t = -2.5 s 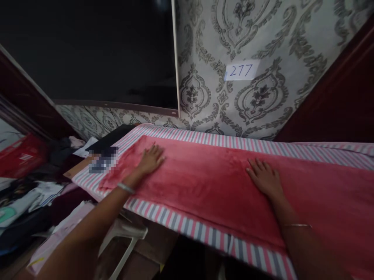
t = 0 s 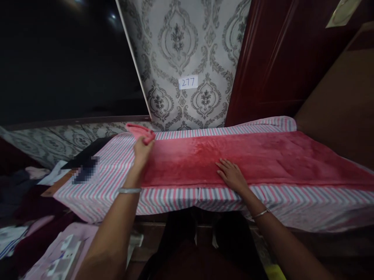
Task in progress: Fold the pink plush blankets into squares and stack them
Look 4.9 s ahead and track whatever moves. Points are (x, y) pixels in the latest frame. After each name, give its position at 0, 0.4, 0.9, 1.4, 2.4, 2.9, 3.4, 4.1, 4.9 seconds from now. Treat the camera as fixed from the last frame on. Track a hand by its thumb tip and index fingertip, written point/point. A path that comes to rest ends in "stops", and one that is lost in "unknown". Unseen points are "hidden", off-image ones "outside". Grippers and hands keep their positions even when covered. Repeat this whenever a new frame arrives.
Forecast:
left hand: (152, 141)/(150, 143) (192, 181)/(195, 176) (188, 174)/(192, 169) (191, 179)/(196, 173) (196, 180)/(198, 171) (173, 156)/(170, 149) (174, 157)/(170, 150) (178, 141)/(175, 138) (167, 145)/(166, 142)
right hand: (219, 171)/(214, 164) (219, 171)/(215, 164) (198, 151)/(196, 150) (190, 147)/(189, 139) (192, 146)/(193, 139) (184, 151)/(188, 144) (182, 142)/(186, 137) stops

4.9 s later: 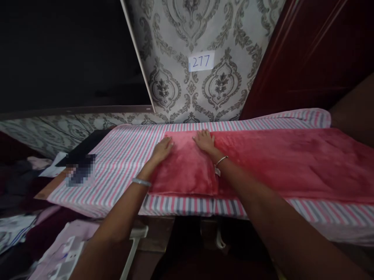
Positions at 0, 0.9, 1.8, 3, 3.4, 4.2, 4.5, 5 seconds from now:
pink plush blanket: (257, 163) (257, 163) (262, 165) (264, 167) (260, 165) (254, 164) (254, 158) (245, 157)
left hand: (173, 142)/(172, 137) (181, 161)/(176, 150) (212, 168)/(206, 170) (201, 164)/(197, 165) unknown
right hand: (193, 137)/(196, 132) (193, 164)/(197, 153) (225, 171)/(220, 165) (217, 166)/(213, 154) (209, 169)/(202, 164) (206, 174)/(203, 176) (206, 177)/(205, 178) (272, 171)/(268, 166)

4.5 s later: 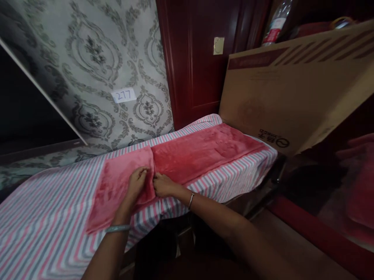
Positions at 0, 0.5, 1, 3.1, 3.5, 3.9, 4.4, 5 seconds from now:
pink plush blanket: (181, 159) (176, 161) hidden (171, 163) (164, 169) (164, 172) (165, 169) (165, 169)
left hand: (145, 172)/(149, 170) (158, 166)/(155, 159) (159, 165)/(154, 159) unknown
right hand: (154, 191)/(154, 192) (195, 164)/(191, 162) unknown

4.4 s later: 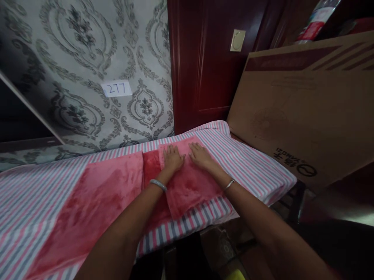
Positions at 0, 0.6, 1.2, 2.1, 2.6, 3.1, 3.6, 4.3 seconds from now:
left hand: (182, 155)/(175, 147) (182, 160)/(176, 153) (174, 152)/(172, 147) (172, 153)/(168, 148) (190, 183)/(184, 167) (191, 183)/(185, 168) (138, 228)/(132, 202) (134, 225)/(141, 208)
right hand: (190, 153)/(188, 145) (187, 153)/(187, 147) (179, 149)/(176, 144) (193, 148)/(194, 142) (195, 172)/(193, 162) (210, 168)/(211, 159) (209, 168)/(211, 160) (149, 202)/(144, 191)

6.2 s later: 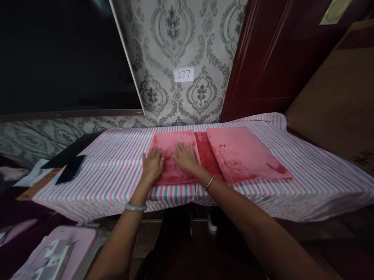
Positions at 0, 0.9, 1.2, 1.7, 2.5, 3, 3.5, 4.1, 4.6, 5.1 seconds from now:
left hand: (162, 159)/(163, 151) (168, 165)/(161, 154) (168, 165)/(161, 153) (168, 165)/(161, 154) (168, 164)/(161, 153) (168, 164)/(161, 153) (159, 158)/(158, 152) (167, 144)/(163, 139) (167, 143)/(163, 138) (175, 147)/(172, 139)
right hand: (174, 156)/(176, 146) (181, 158)/(185, 148) (173, 157)/(173, 148) (180, 151)/(184, 143) (177, 171)/(180, 159) (186, 168)/(189, 157) (187, 161)/(186, 151) (181, 139)/(185, 133) (182, 140)/(186, 133) (181, 157)/(181, 147)

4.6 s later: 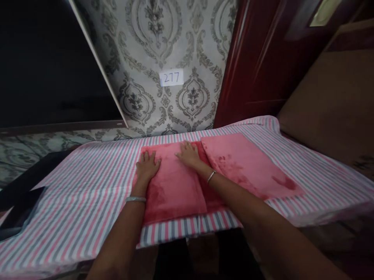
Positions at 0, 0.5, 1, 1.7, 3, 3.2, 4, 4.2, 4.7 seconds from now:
left hand: (158, 159)/(153, 152) (168, 166)/(164, 155) (192, 191)/(191, 177) (191, 172)/(194, 168) unknown
right hand: (176, 155)/(179, 146) (177, 179)/(175, 165) (225, 182)/(222, 169) unknown

